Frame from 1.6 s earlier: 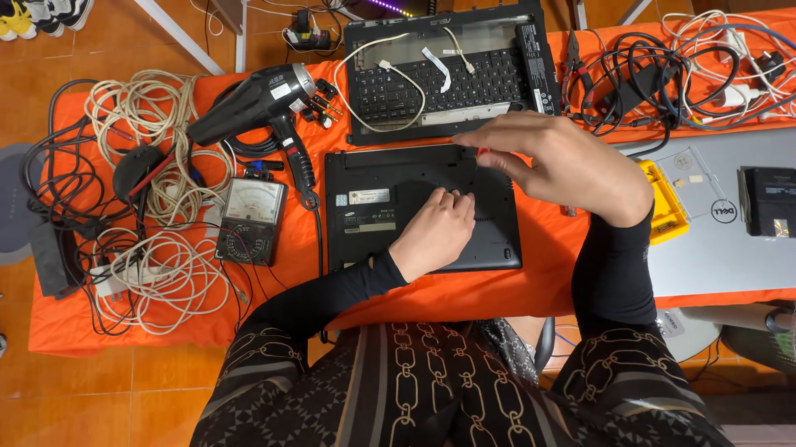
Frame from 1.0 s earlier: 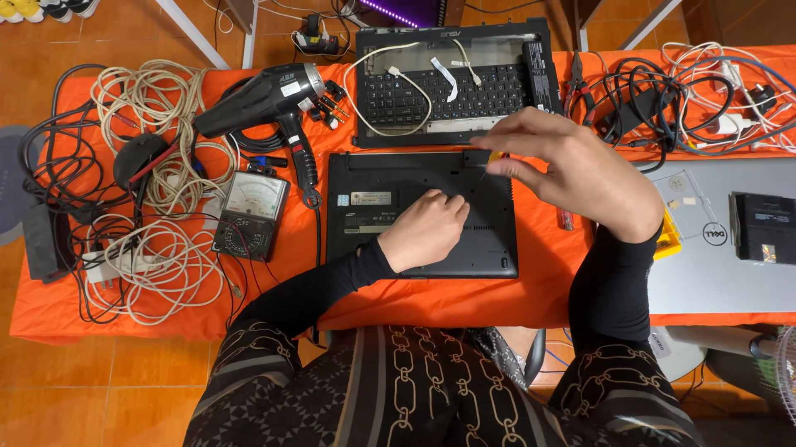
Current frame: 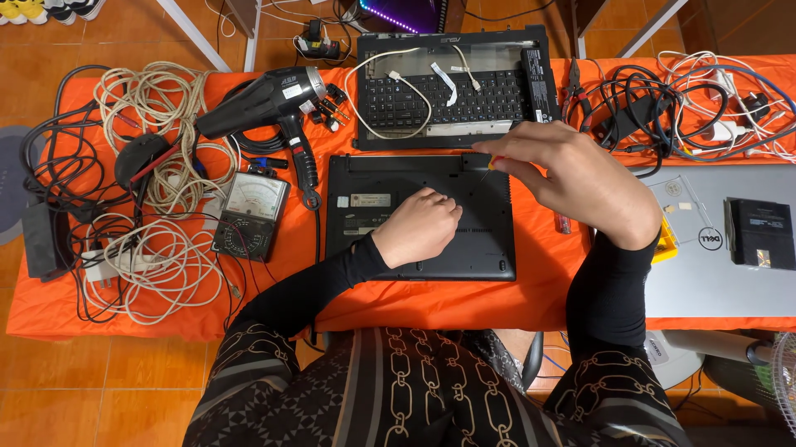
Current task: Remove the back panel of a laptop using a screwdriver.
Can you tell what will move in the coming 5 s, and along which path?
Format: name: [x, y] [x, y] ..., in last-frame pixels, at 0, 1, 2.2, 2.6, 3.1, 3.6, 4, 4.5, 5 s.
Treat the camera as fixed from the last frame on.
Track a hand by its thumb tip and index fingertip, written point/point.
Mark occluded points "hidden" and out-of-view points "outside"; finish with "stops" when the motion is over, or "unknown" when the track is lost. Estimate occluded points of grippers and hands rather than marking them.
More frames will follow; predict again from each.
small yellow and red screwdriver: [490, 166] [496, 158] stops
left hand: [447, 225]/[444, 219] [465, 233]/[450, 214] stops
right hand: [498, 168]/[479, 147] [495, 169]/[480, 143] [501, 159]/[486, 131] [516, 145]/[498, 117] [515, 144]/[498, 116] [511, 147]/[497, 132] [506, 158]/[495, 133] [515, 147]/[498, 125] [510, 155]/[492, 135]

